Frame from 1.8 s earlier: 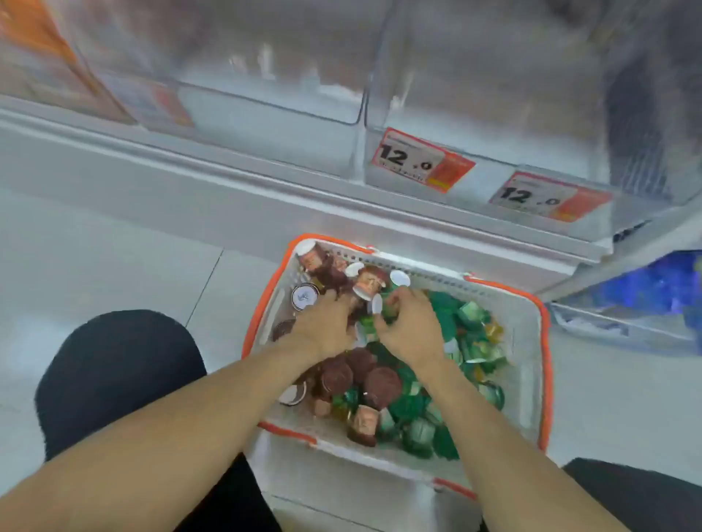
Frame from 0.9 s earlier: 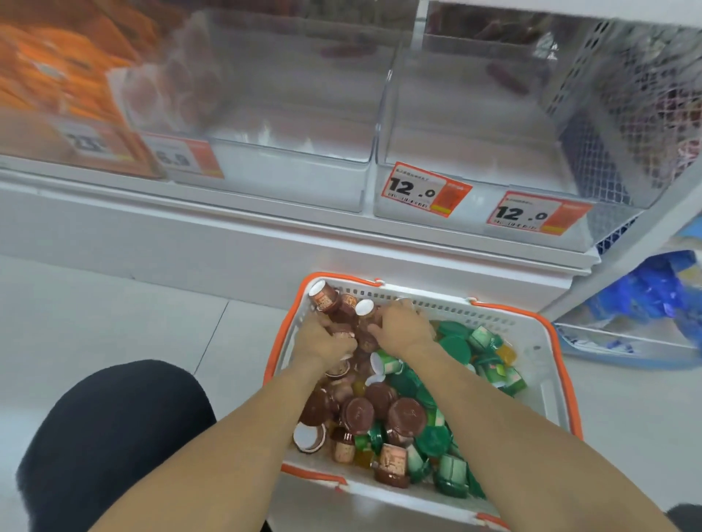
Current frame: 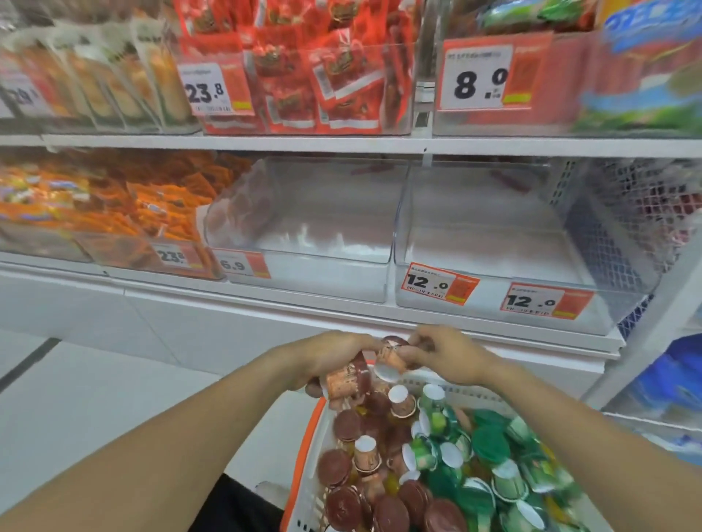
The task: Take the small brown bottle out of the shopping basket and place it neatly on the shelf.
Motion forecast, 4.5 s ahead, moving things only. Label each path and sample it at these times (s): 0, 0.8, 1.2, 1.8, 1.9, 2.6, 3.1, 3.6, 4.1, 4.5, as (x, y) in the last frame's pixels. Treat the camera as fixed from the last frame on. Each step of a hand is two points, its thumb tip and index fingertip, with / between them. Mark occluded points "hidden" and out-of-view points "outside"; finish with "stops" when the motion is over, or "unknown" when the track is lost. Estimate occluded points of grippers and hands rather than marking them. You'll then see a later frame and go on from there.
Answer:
small brown bottle: (393, 353) (445, 252) (441, 261) (414, 274) (417, 274) hidden hidden hidden hidden hidden
small brown bottle: (347, 381) (418, 319) (396, 330) (396, 327) (397, 318) (433, 240) (426, 244) (422, 250) (419, 251) (414, 256)
left hand: (383, 344)/(372, 385) (427, 268)/(454, 319) (414, 296)/(423, 325) (413, 288)/(415, 311) (407, 279)/(412, 303) (430, 248)/(417, 221) (432, 319)/(432, 258) (431, 320)/(430, 257) stops
right hand: (396, 351)/(411, 358) (456, 245)/(458, 237) (430, 250)/(447, 257) (415, 270)/(419, 269) (416, 268)/(421, 269) (449, 235)/(448, 236) (440, 236)/(441, 236) (428, 242)/(429, 233) (421, 245)/(421, 239) (419, 252)/(418, 248)

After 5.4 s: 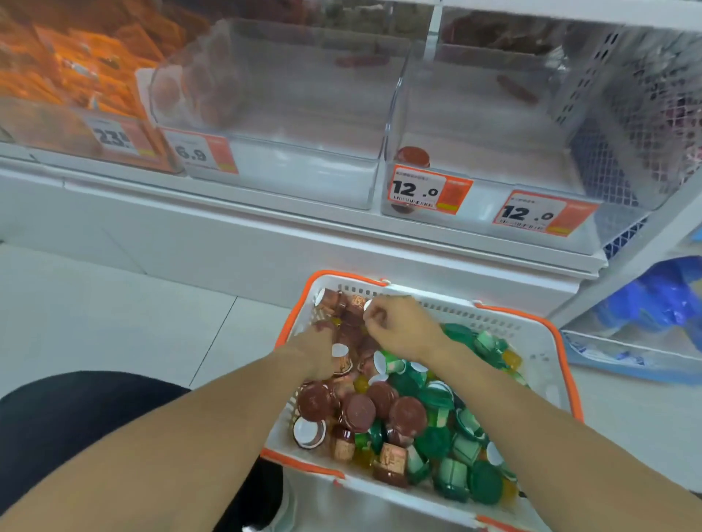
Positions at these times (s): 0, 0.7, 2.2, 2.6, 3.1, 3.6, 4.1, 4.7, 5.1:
small brown bottle: hidden hidden (407, 168) (448, 105) (419, 141) stops
small brown bottle: hidden hidden (381, 230) (379, 215) (371, 229) (372, 206) (392, 188) (424, 138) (436, 100)
left hand: (333, 363)/(328, 347) (342, 327)/(335, 331) (406, 177)/(405, 208) (396, 178)/(401, 201) (386, 185)/(386, 221) (371, 165)/(385, 205) (400, 172)/(402, 201) (388, 162)/(398, 189) (390, 158)/(396, 184)
right hand: (370, 320)/(366, 321) (356, 434)/(351, 384) (429, 167)/(413, 162) (460, 100)/(463, 90) (420, 141)/(415, 131) (432, 100)/(427, 97) (415, 178)/(402, 177) (444, 121)/(434, 136) (445, 101)/(445, 103)

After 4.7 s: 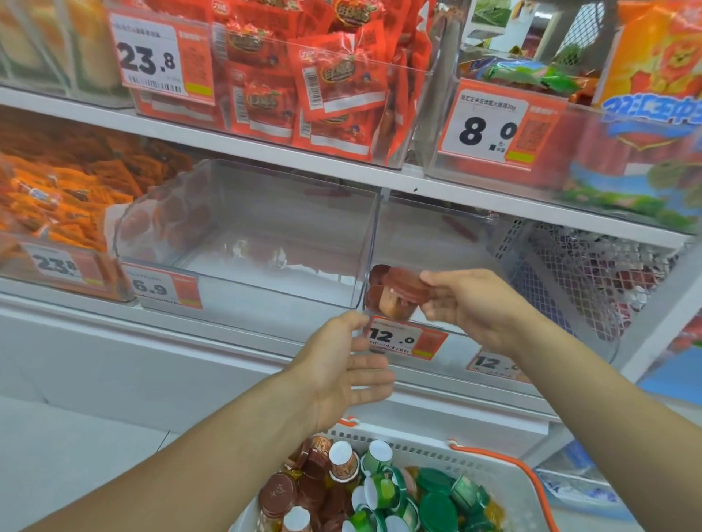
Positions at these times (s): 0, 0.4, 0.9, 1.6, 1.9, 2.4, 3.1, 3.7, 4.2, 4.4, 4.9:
small brown bottle: (401, 294) (402, 245) (387, 255) stops
small brown bottle: hidden hidden hidden hidden hidden hidden hidden (418, 359) (414, 375) (410, 377) (442, 296)
small brown bottle: hidden hidden hidden hidden hidden hidden (303, 451) (344, 430) (399, 430) (390, 426) (396, 406)
left hand: (370, 319)/(379, 345) (370, 312)/(375, 336) (355, 308)/(363, 330) (358, 343)/(360, 356) (337, 444)/(308, 461) (296, 489)/(314, 428) (314, 464)/(302, 418) (348, 377)/(369, 406) (423, 364)/(433, 393) (419, 374)/(422, 392) (415, 354)/(414, 378)
right hand: (419, 280)/(410, 290) (409, 246)/(409, 246) (395, 256)/(393, 265) (415, 243)/(412, 251) (382, 351)/(375, 358) (348, 490)/(346, 477) (339, 474)/(329, 439) (438, 356)/(402, 372) (440, 363)/(402, 391) (447, 351)/(415, 377) (468, 286)/(460, 301)

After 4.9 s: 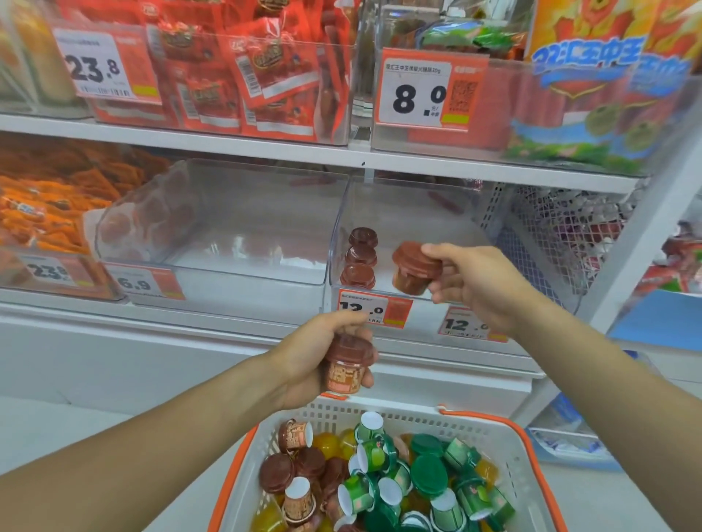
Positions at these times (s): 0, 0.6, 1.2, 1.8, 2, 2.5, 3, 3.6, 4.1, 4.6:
small brown bottle: (415, 268) (396, 296) (395, 307) (395, 318) stops
small brown bottle: (347, 364) (351, 376) (361, 331) (401, 247) (395, 276) stops
small brown bottle: hidden hidden hidden hidden hidden hidden hidden hidden (308, 463) (328, 418)
small brown bottle: (295, 435) (295, 435) (295, 435) (295, 435) (295, 435) (295, 435) (295, 435) (302, 436) (280, 391) (249, 418)
left hand: (372, 319)/(374, 341) (369, 343)/(377, 360) (374, 306)/(385, 313) (373, 330)/(371, 285) (371, 330)/(369, 284) (369, 333)/(368, 297) (338, 337)/(353, 337) (296, 458)/(304, 421) (288, 400)/(269, 389) (264, 424)/(270, 408)
right hand: (423, 252)/(418, 267) (399, 300)/(400, 308) (370, 295)/(391, 318) (415, 246)/(413, 255) (405, 274)/(403, 284) (400, 277)/(400, 280) (407, 226)/(400, 229) (337, 490)/(336, 479) (324, 463)/(310, 441) (324, 447)/(316, 410)

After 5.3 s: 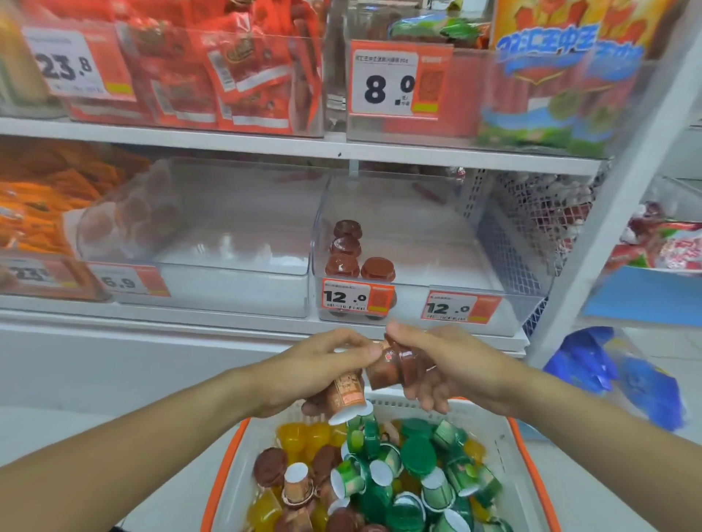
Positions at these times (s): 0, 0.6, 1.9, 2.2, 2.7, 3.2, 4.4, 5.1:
small brown bottle: (395, 363) (392, 318) (377, 249) stops
small brown bottle: (347, 396) (347, 360) (309, 320) (319, 315) (329, 313) (403, 220) (376, 232) (376, 232)
small brown bottle: (271, 466) (271, 466) (271, 466) (271, 466) (271, 466) (271, 466) (271, 466) (258, 458)
left hand: (388, 350)/(374, 363) (367, 315)/(381, 334) (311, 295)/(327, 308) (327, 274)/(346, 301) (323, 269)/(349, 315) (317, 293)/(327, 307) (308, 369)/(310, 379) (271, 487)/(286, 451)
right hand: (387, 323)/(387, 376) (406, 299)/(404, 317) (383, 227)/(383, 224) (324, 293)/(323, 281) (340, 302)/(345, 310) (413, 220)/(411, 226) (313, 339)/(309, 345) (325, 493)/(322, 462)

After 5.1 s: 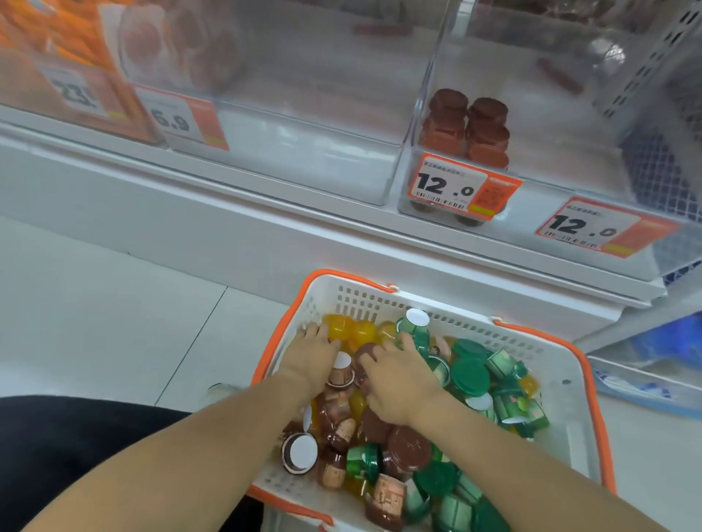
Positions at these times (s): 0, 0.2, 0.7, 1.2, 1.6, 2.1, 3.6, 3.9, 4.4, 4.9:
small brown bottle: hidden hidden (373, 285) (445, 193) (474, 125) (471, 63) (462, 59) stops
small brown bottle: (306, 339) (304, 337) (296, 328) (387, 262) (404, 237) (413, 218) (449, 207) (437, 225) (522, 53) (502, 80)
left hand: (314, 367)/(331, 340) (340, 368)/(327, 345) (331, 327)/(304, 335) (437, 202)/(428, 264) (425, 166)/(448, 247) (428, 171)/(445, 198) (473, 176)/(466, 217) (446, 167)/(445, 217) (395, 168)/(408, 186) (399, 167)/(402, 174)
right hand: (368, 387)/(367, 359) (364, 393)/(367, 359) (364, 307)/(375, 275) (464, 191)/(456, 184) (509, 102)/(472, 100) (470, 47)/(481, 53) (470, 160)/(468, 182) (458, 202)/(454, 220) (543, 57)/(522, 69) (516, 79)/(514, 90)

